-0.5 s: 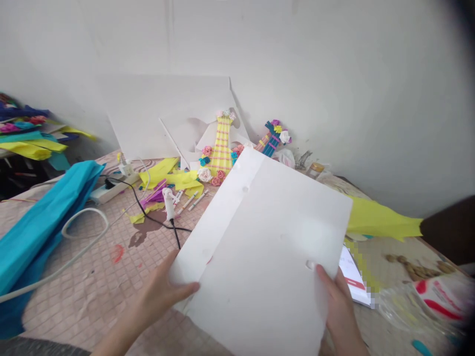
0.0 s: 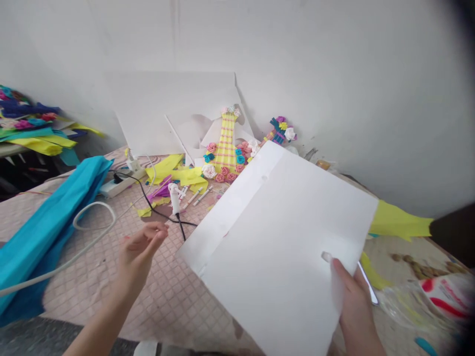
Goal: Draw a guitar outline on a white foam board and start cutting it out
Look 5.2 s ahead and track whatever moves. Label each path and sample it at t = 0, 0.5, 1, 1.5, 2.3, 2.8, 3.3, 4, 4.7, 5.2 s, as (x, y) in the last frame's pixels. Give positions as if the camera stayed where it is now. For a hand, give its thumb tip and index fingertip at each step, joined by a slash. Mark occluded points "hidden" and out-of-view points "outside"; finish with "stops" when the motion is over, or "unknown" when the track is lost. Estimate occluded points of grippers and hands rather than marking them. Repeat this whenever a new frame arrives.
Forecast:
white foam board: (281, 247) (254, 247) (217, 246) (232, 245) (257, 258) (257, 258) (376, 145) (317, 224) (300, 230) (296, 235)
left hand: (163, 231)/(165, 240) (157, 220)/(164, 209) (143, 262)/(151, 241) (166, 269)/(170, 245) (174, 274)/(182, 254) (166, 202)/(191, 191) (206, 220)/(210, 204) (228, 240)/(217, 200) (225, 245)/(223, 211) (211, 259)/(223, 257)

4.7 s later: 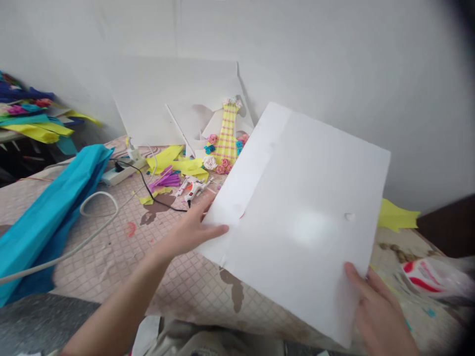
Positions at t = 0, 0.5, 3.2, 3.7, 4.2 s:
white foam board: (297, 216) (293, 219) (331, 251) (389, 127) (408, 86)
left hand: (227, 227)/(225, 198) (216, 235)/(226, 235) (220, 215)/(213, 197) (176, 154)/(185, 138) (162, 191)/(168, 182)

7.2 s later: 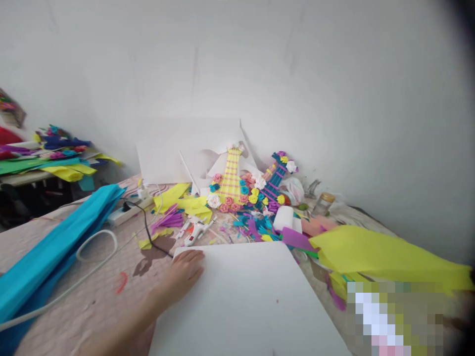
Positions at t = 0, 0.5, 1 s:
white foam board: (245, 311) (245, 294) (281, 290)
left hand: (202, 268)/(208, 260) (200, 256)/(201, 244) (204, 293)/(210, 283)

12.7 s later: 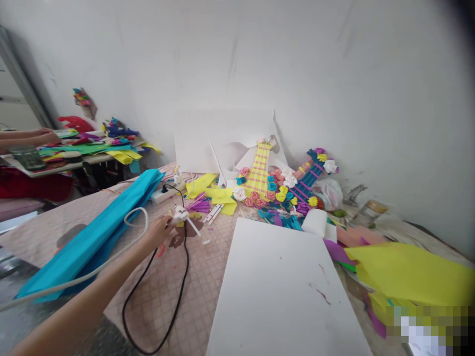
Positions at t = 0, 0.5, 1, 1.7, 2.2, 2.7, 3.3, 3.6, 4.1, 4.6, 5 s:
white hot glue gun with black cord: (181, 215) (164, 208) stops
white pen: hidden hidden hidden (293, 249) (291, 248) (276, 240) (281, 241) (287, 247) stops
left hand: (177, 223)/(174, 226) (167, 217)/(164, 222) (167, 242)/(164, 234) (242, 236)/(234, 223) (240, 235)/(236, 224) (237, 232)/(238, 223) (235, 234)/(239, 224) stops

